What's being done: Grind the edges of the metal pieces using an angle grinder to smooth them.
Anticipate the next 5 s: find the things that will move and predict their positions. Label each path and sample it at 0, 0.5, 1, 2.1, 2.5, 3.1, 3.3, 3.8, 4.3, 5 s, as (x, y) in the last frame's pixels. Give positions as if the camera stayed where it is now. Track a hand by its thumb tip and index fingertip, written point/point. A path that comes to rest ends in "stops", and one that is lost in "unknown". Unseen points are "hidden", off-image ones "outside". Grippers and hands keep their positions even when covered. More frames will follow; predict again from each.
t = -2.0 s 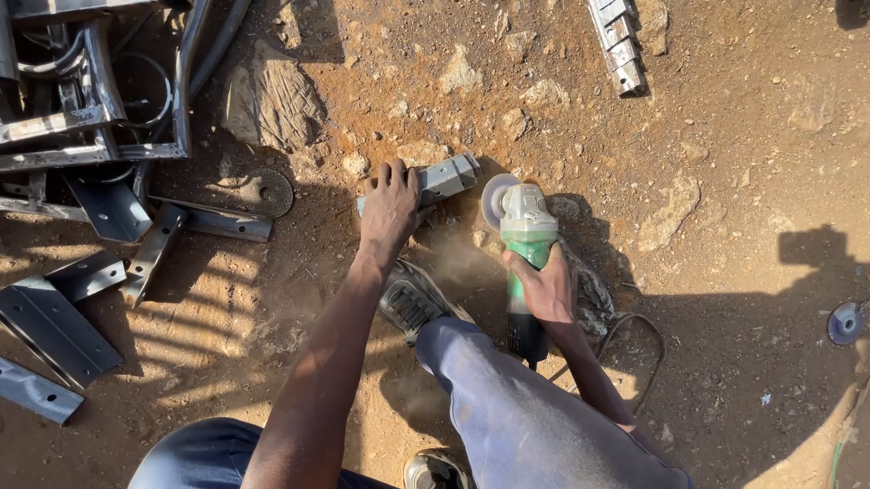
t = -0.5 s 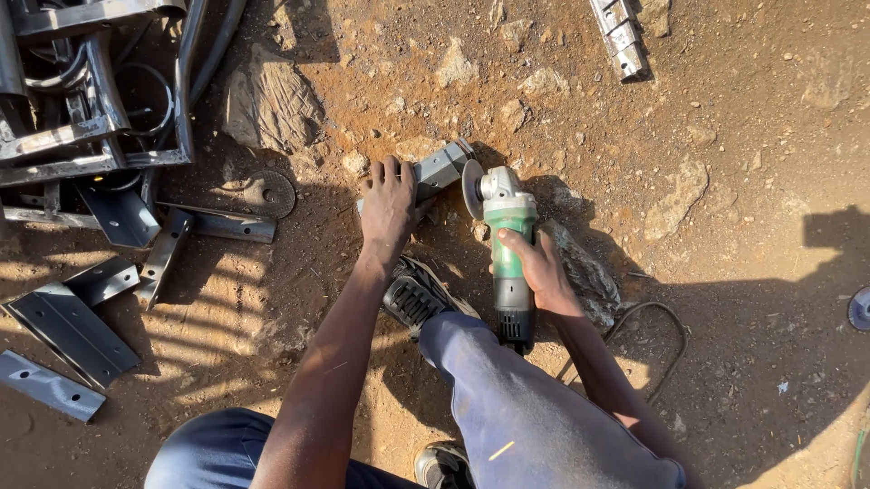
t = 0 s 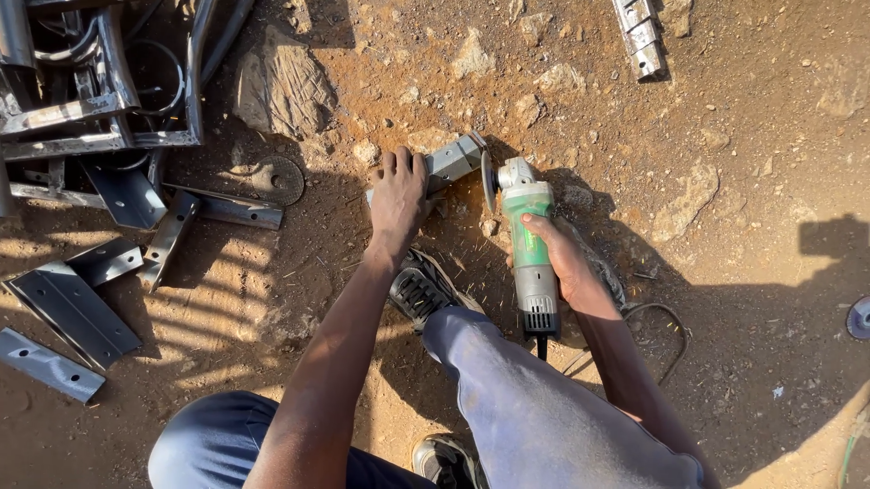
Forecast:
green corded angle grinder: (529, 239) (530, 237) (571, 225) (564, 190) (573, 178) (553, 168) (584, 227) (545, 207) (550, 199) (532, 240)
left hand: (434, 202)/(413, 164) (433, 199)/(414, 164) (414, 191)/(418, 164) (412, 185)/(420, 170) (413, 184)/(420, 172) (416, 182)/(422, 171) (416, 184)/(420, 166) (411, 184)/(424, 167) (421, 185)/(425, 168) (426, 197)/(418, 162)
right hand: (511, 215)/(518, 228) (512, 216)/(517, 227) (540, 206)/(561, 211) (529, 175)/(553, 180) (542, 150)/(565, 149) (521, 148)/(549, 141) (547, 202)/(570, 198) (500, 204)/(538, 184) (506, 189)/(545, 171) (510, 249)/(550, 234)

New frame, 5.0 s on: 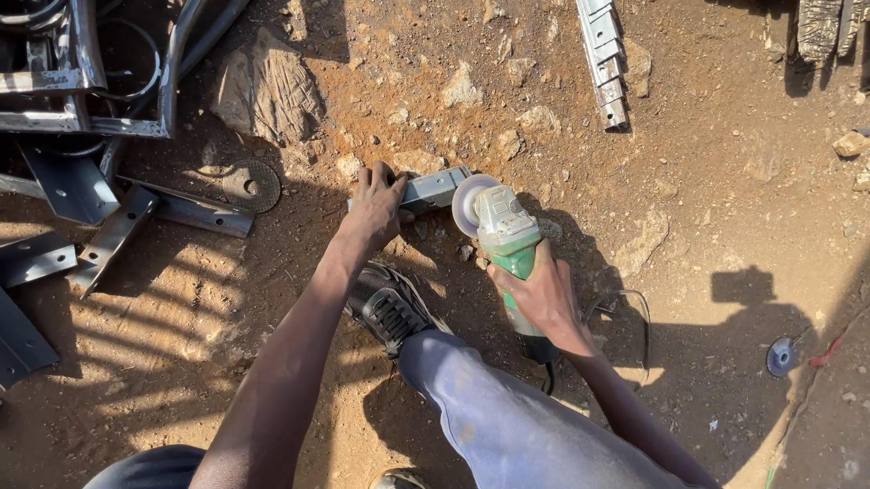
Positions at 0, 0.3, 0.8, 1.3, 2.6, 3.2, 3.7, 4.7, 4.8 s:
green corded angle grinder: (514, 265) (498, 283) (500, 289) (513, 272) (478, 279) (483, 284) (517, 243) (540, 202) (542, 202)
left hand: (406, 214)/(401, 179) (415, 216)/(405, 178) (407, 215)/(405, 182) (367, 229)/(367, 212) (377, 230)/(375, 209) (379, 229)/(375, 208) (377, 221)/(376, 209) (380, 230)/(375, 208) (385, 230)/(378, 199)
right hand: (494, 271)/(530, 260) (480, 287)/(512, 276) (481, 291)/(511, 291) (490, 272)/(520, 265) (461, 278)/(473, 276) (473, 291)/(490, 287) (478, 248)/(519, 225) (508, 199)/(535, 176) (511, 207)/(536, 181)

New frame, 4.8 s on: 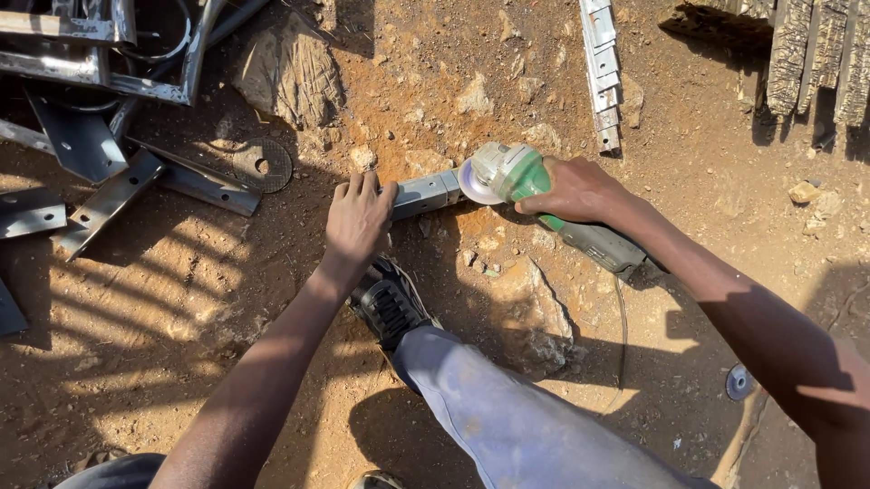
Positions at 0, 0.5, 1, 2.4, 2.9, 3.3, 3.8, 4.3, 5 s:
green corded angle grinder: (546, 204) (554, 304) (514, 313) (504, 202) (546, 239) (504, 271) (497, 282) (506, 288) (513, 293)
stack of steel angle brackets: (416, 197) (402, 202) (400, 201) (371, 206) (378, 205) (378, 210) (389, 205) stops
left hand: (387, 224)/(384, 193) (406, 220)/(395, 185) (399, 228)/(390, 185) (368, 197)/(367, 198) (367, 201)/(363, 194) (368, 207)/(364, 194) (373, 207)/(368, 197) (397, 229)/(374, 191) (394, 226)/(374, 186)
right hand: (519, 206)/(541, 185) (531, 296)/(559, 292) (500, 308)/(519, 314) (461, 194)/(493, 183) (512, 237)/(537, 215) (479, 265)/(509, 252) (480, 282)/(506, 274) (492, 280)/(513, 281) (498, 277)/(514, 279)

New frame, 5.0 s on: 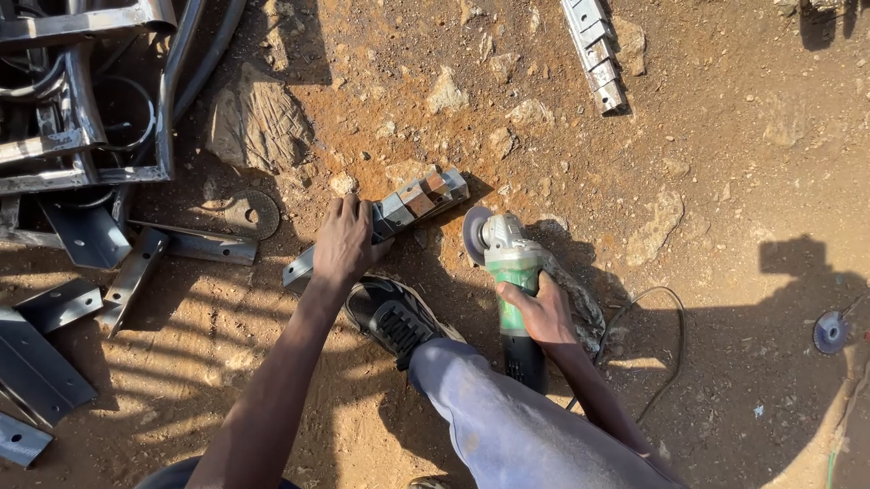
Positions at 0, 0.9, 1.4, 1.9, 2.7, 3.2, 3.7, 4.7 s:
green corded angle grinder: (515, 296) (534, 290) (537, 283) (533, 289) (532, 288) (557, 283) (552, 277) (540, 285)
stack of steel angle brackets: (381, 224) (372, 236) (363, 241) (379, 227) (392, 222) (340, 169) (337, 249) (335, 242)
left hand: (390, 243)/(364, 206) (465, 207)/(446, 168) (462, 220)/(448, 191) (379, 264)/(353, 201) (403, 219)/(412, 195) (362, 142)/(317, 142) (294, 238)/(330, 238) (339, 266)/(316, 238)
right hand: (490, 285)/(519, 277) (509, 275)/(529, 276) (515, 270)/(529, 279) (509, 275)/(528, 290) (504, 269)/(519, 282) (537, 262)/(540, 273) (531, 250)/(543, 263) (522, 266)/(527, 275)

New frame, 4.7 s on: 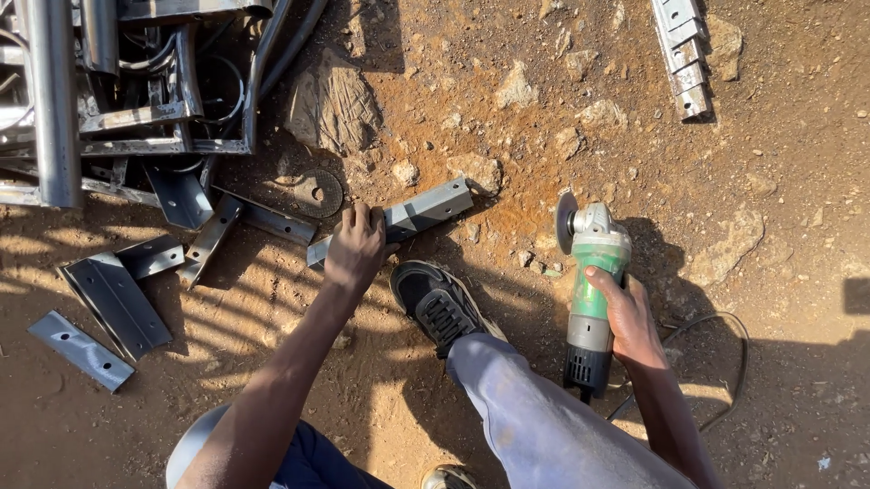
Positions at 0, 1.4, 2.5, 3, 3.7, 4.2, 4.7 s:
green corded angle grinder: (595, 289) (600, 287) (571, 282) (512, 244) (525, 262) (514, 266) (507, 254)
stack of steel angle brackets: (391, 224) (426, 205) (423, 191) (421, 192) (423, 196) (424, 192) (424, 189)
left hand: (393, 248)/(375, 218) (435, 230)/(398, 175) (440, 213)/(412, 168) (416, 234)/(399, 205) (421, 233)/(400, 193) (428, 228)/(400, 190) (425, 226)/(400, 187)
right hand: (579, 268)/(582, 278) (585, 266)/(587, 275) (553, 264)/(564, 273) (490, 238)/(517, 232) (491, 263)/(533, 249) (490, 259)/(523, 253) (487, 247)/(518, 244)

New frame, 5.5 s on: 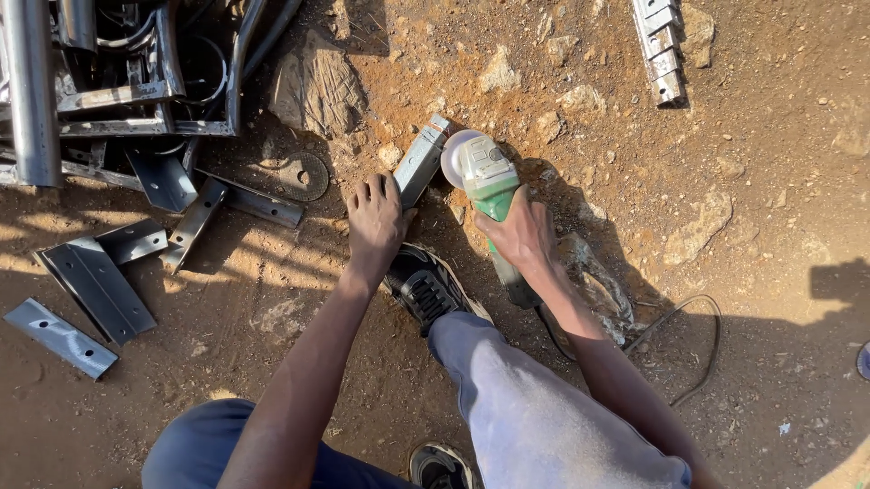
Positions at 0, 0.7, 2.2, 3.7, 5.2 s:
green corded angle grinder: (499, 217) (508, 224) (507, 108) (488, 85) (504, 115)
left hand: (413, 210)/(386, 172) (416, 209)/(387, 172) (396, 200)/(389, 187) (394, 195)/(386, 181) (412, 215)/(380, 201)
right hand: (469, 210)/(513, 200) (480, 224)/(526, 207) (460, 127)/(494, 95) (449, 107)/(469, 65) (461, 137)/(484, 99)

